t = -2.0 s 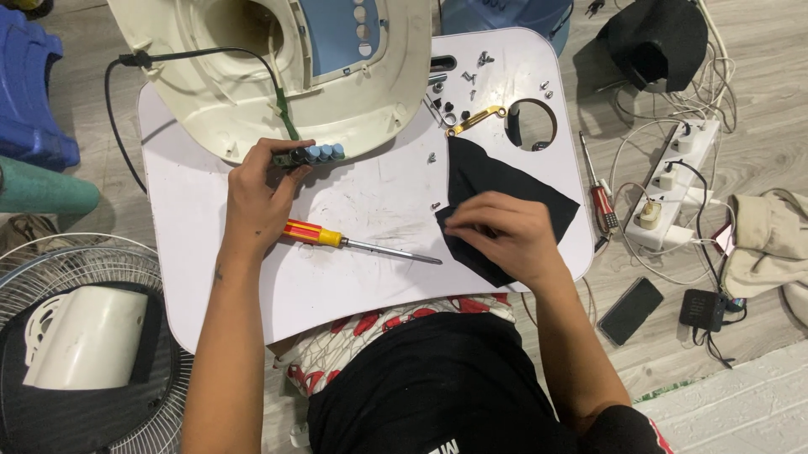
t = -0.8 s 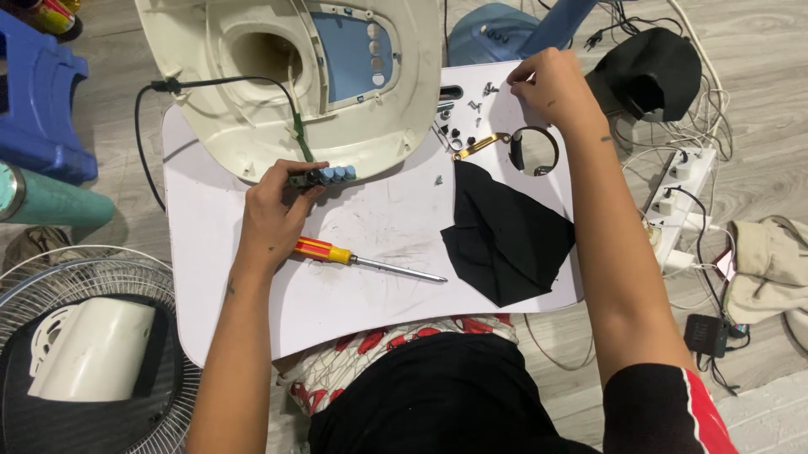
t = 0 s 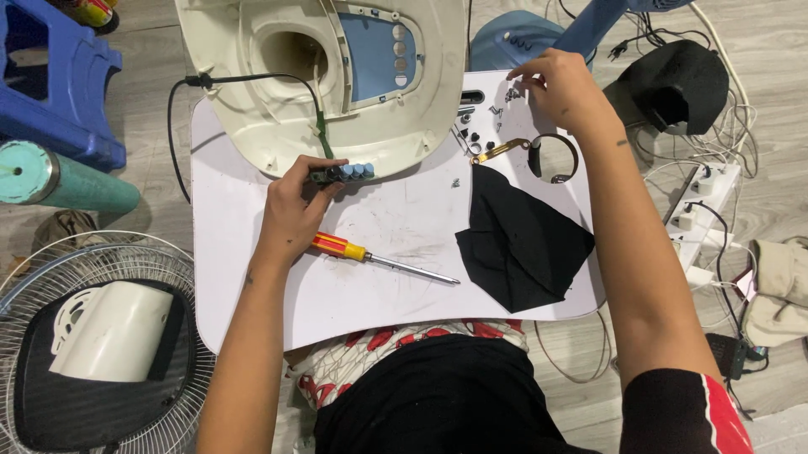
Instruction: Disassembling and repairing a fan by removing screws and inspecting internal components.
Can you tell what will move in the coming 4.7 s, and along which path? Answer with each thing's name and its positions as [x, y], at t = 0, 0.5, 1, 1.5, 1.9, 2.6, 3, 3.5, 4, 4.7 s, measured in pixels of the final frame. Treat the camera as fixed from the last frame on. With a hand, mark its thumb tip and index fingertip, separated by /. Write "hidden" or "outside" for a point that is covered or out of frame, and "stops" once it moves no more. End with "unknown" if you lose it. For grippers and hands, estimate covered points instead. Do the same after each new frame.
green circuit board with blue buttons: [342, 173] [343, 172] [341, 176] [343, 172] [352, 162] [352, 157] [347, 157] [341, 150] stops
red and yellow screwdriver: [367, 256] [367, 256] [367, 256] [367, 256] [368, 265] [397, 280] [556, 164] [606, 13] [480, 68] [462, 91]
left hand: [339, 186]/[338, 165] [340, 186]/[338, 165] [338, 188]/[338, 165] [342, 182]/[336, 165] [350, 171]/[340, 161] [355, 164]/[339, 161] [348, 165]/[338, 161] [338, 154]/[330, 158] stops
right hand: [531, 84]/[515, 74] [544, 82]/[540, 74] [544, 98]/[540, 91] [383, 257]/[387, 237] [390, 282]/[381, 267] [426, 274]/[412, 271] [589, 183]/[573, 172] [565, 38]/[582, 19] [524, 32]/[500, 34] [481, 98]/[483, 76]

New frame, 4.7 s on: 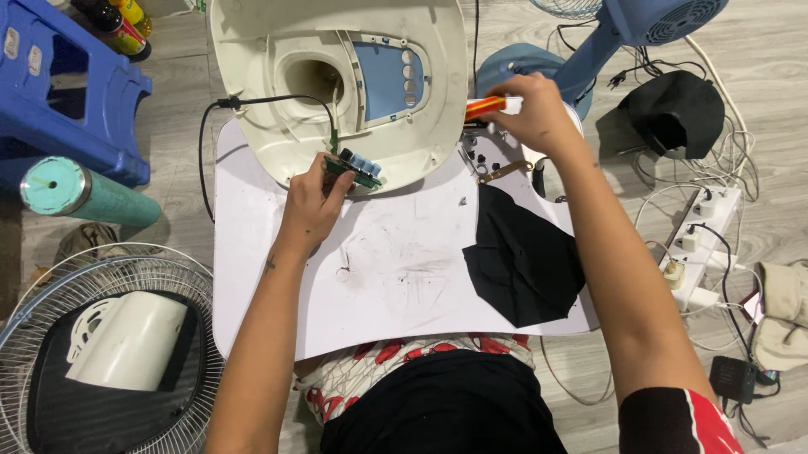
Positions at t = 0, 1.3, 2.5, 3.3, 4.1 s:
black cloth: [523, 257] [412, 254] [384, 217] [399, 221] [393, 210]
left hand: [352, 172]/[345, 176] [354, 169]/[345, 175] [355, 172]/[356, 164] [367, 173]/[360, 173] [370, 178]/[365, 170]
right hand: [488, 117]/[489, 98] [436, 222]/[426, 209] [386, 183]/[384, 148] [389, 188]/[382, 167] [390, 182]/[380, 134]

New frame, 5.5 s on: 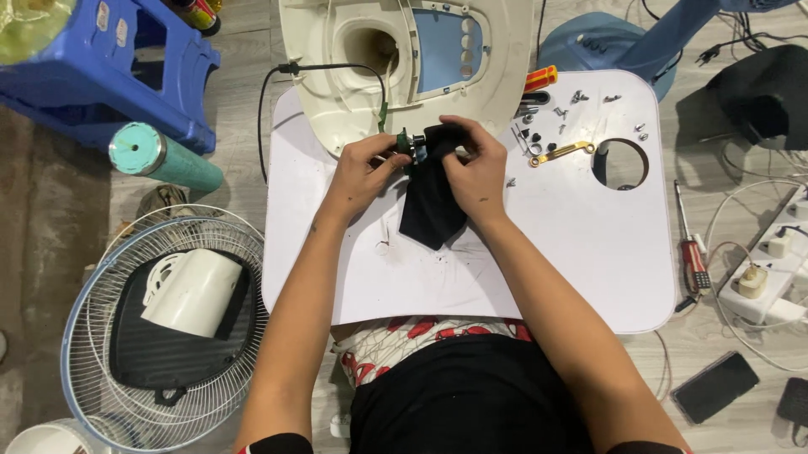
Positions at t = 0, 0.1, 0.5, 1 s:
left hand: [412, 154]/[409, 150] [410, 151]/[406, 151] [404, 142]/[401, 153] [398, 141]/[398, 158]
right hand: [445, 153]/[440, 118] [447, 152]/[446, 115] [430, 162]/[419, 133] [442, 157]/[425, 124]

